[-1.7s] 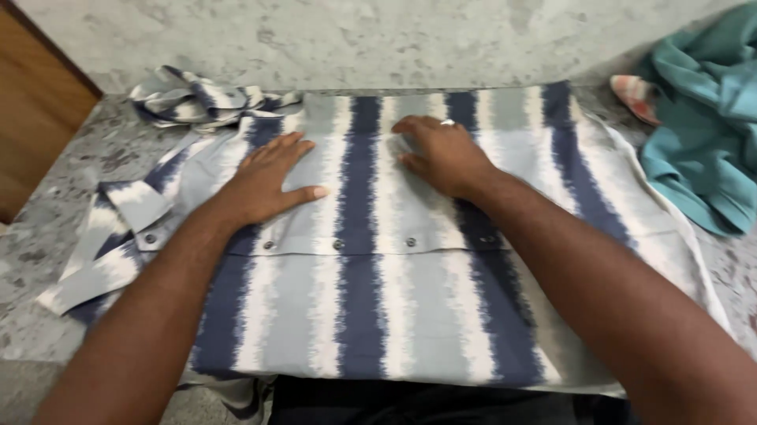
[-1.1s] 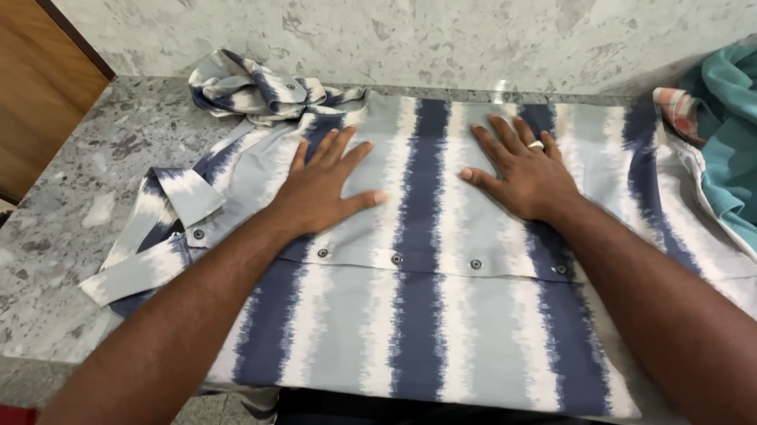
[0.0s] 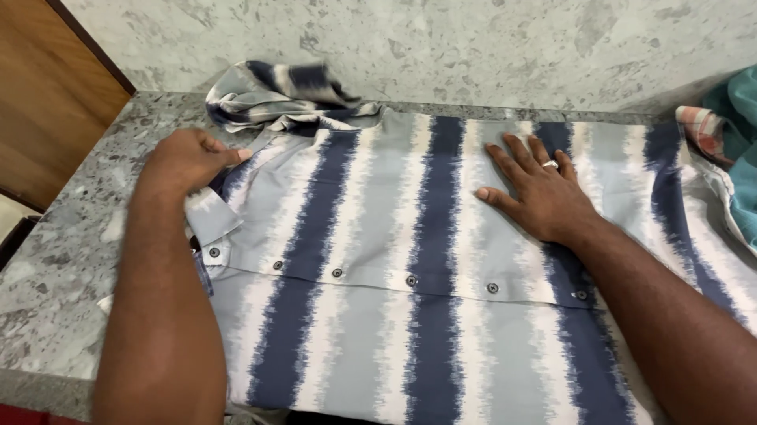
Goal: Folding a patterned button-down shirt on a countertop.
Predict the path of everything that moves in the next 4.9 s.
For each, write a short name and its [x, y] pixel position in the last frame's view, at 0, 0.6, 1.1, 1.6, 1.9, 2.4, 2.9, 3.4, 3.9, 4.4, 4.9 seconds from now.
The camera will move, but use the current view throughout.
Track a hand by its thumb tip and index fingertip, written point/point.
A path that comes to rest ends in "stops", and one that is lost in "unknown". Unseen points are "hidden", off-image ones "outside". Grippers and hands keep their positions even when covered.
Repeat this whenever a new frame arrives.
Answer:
blue, gray and white striped button-down shirt: [426, 269] [415, 269] [419, 276] [424, 264] [427, 263] [424, 273] [429, 287] [424, 289] [416, 297] [429, 137] [430, 183]
left hand: [249, 158]/[224, 159] [193, 156]/[190, 162] [201, 170]/[179, 179] [223, 174]/[204, 165] [220, 171]/[201, 165] [211, 181]/[200, 171] [210, 197]/[210, 176] [193, 187]/[191, 161] [172, 179]/[150, 157] [170, 10]/[174, 7] [154, 172]/[161, 170]
right hand: [480, 194]/[491, 147] [481, 187]/[487, 141] [576, 195]/[598, 152] [619, 195]/[652, 163] [641, 191]/[678, 165] [679, 209]/[709, 200] [696, 208]/[682, 184] [703, 216]/[688, 191] [715, 208]/[722, 186] outside outside

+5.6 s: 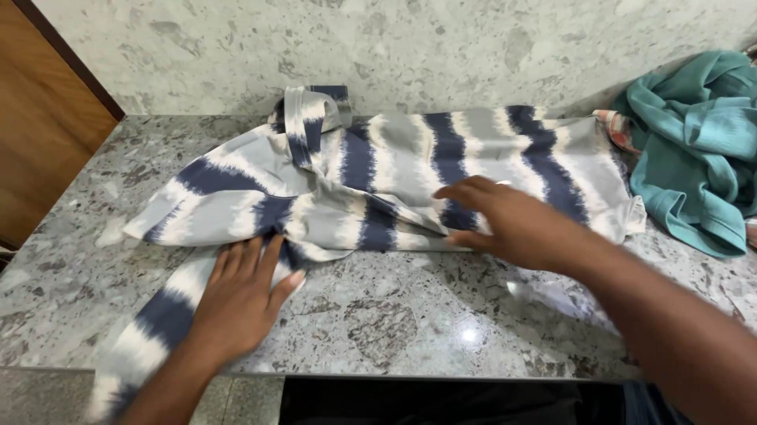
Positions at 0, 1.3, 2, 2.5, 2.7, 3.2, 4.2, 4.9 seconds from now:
blue, gray and white striped button-down shirt: [378, 189] [414, 170] [424, 193] [433, 189] [433, 188] [412, 188] [410, 199] [417, 193]
left hand: [295, 274]/[273, 235] [373, 202]/[364, 198] [347, 241]/[344, 221] [253, 202]/[254, 183] [226, 186]/[227, 170] [176, 169]/[179, 155] [396, 224]/[387, 220] [397, 202]/[389, 194]
right hand: [447, 242]/[439, 195] [409, 166]/[397, 169] [414, 228]/[398, 235] [416, 232]/[401, 237] [413, 230]/[401, 234] [395, 239]/[396, 213] [490, 243]/[481, 234] [632, 290]/[612, 237]

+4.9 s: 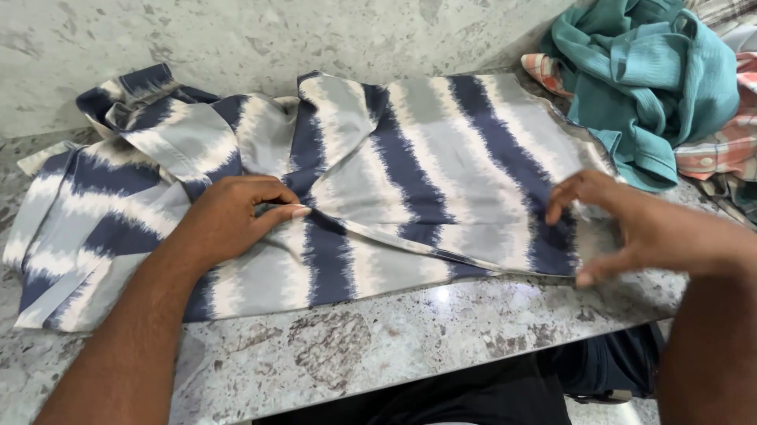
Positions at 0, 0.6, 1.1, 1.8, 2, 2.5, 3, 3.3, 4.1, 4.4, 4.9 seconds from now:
blue, gray and white striped button-down shirt: [325, 201] [335, 197] [332, 201] [329, 206] [327, 200] [332, 212] [328, 223] [309, 229] [248, 245] [253, 243] [266, 242]
left hand: [302, 217]/[295, 206] [305, 198]/[298, 196] [307, 207]/[300, 204] [282, 217]/[264, 208] [296, 221]/[284, 193] [352, 301]/[368, 257] [228, 309]/[207, 239] [165, 326]/[101, 287] outside outside outside
right hand: [566, 272]/[543, 214] [576, 154]/[572, 161] [565, 173]/[587, 174] [557, 187]/[578, 178] [562, 183]/[584, 156] [390, 276]/[373, 236] [403, 301]/[388, 228] [401, 304]/[374, 232] [243, 248]/[265, 234] [244, 241]/[269, 226] [274, 230]/[300, 216]

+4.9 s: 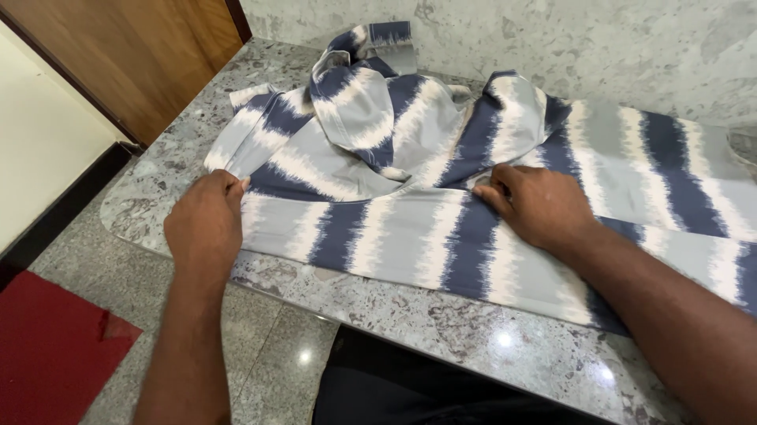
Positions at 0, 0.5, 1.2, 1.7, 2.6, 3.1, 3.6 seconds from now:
blue, gray and white striped button-down shirt: [467, 198] [466, 194] [488, 204] [474, 198] [445, 191] [462, 202] [467, 203]
left hand: [245, 182]/[233, 191] [316, 208]/[317, 203] [374, 254]/[350, 186] [322, 221]/[314, 171] [332, 214]/[300, 147] [337, 217]/[304, 151] [333, 222]/[297, 152]
right hand: [478, 192]/[498, 190] [443, 219]/[444, 207] [543, 305]/[514, 225] [535, 242]/[522, 192] [288, 44]/[297, 47] [523, 80]/[508, 106] [463, 337]/[460, 276]

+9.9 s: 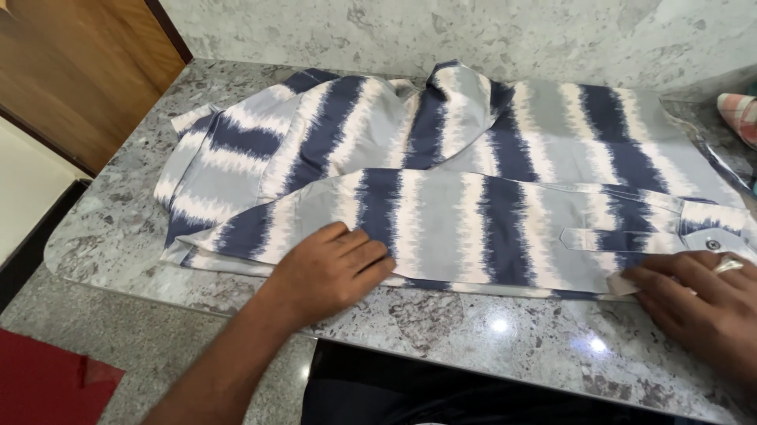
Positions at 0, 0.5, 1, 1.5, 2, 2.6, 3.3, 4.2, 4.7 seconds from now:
blue, gray and white striped button-down shirt: [440, 187] [440, 187] [438, 183] [432, 190] [427, 197] stops
left hand: [373, 263]/[388, 259] [384, 273]/[399, 267] [383, 272]/[398, 263] [390, 283]/[392, 274] [382, 286]/[384, 279] [384, 291]/[381, 282] [382, 293]/[381, 287] [387, 300]/[377, 291] [390, 305]/[377, 289]
right hand: [646, 300]/[635, 276] [657, 309]/[647, 287] [724, 278]/[711, 272] [738, 278]/[722, 249] [748, 241]/outside [718, 249]/[733, 246] [745, 228]/outside [690, 252]/[725, 238] [648, 268]/[674, 251]

